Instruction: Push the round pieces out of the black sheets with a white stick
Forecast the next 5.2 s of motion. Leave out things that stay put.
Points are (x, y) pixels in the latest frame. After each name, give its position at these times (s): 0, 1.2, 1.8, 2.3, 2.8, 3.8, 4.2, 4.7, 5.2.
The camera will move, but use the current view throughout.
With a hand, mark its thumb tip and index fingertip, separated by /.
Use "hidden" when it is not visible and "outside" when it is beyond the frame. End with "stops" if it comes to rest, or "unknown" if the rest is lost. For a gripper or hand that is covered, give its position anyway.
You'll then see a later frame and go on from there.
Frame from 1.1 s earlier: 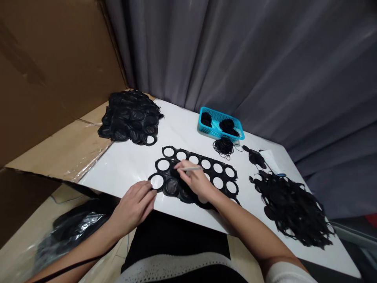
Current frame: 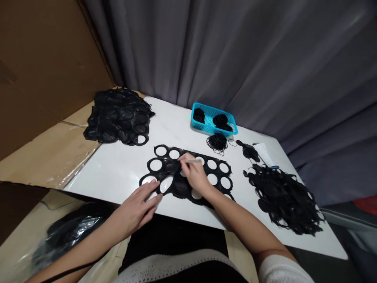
white stick: (192, 161) (182, 164) (182, 166) (192, 153) (201, 185) (274, 187) (304, 188) (315, 193) (246, 186)
round black rubber piece: (169, 167) (168, 168) (168, 168) (180, 155) hidden hidden hidden hidden hidden
left hand: (153, 205)/(162, 199) (161, 188)/(169, 178) (161, 188)/(170, 178) (160, 187)/(168, 178) (168, 205)/(181, 197) (164, 203)/(180, 199) (169, 195)/(178, 187) (214, 190)/(222, 184) (214, 191)/(224, 183)
right hand: (181, 164)/(177, 166) (170, 172)/(172, 174) (170, 172)/(172, 174) (183, 156)/(180, 158) (185, 191)/(187, 195) (188, 182)/(184, 184) (276, 176)/(277, 185) (287, 178)/(282, 182) (231, 181)/(232, 184)

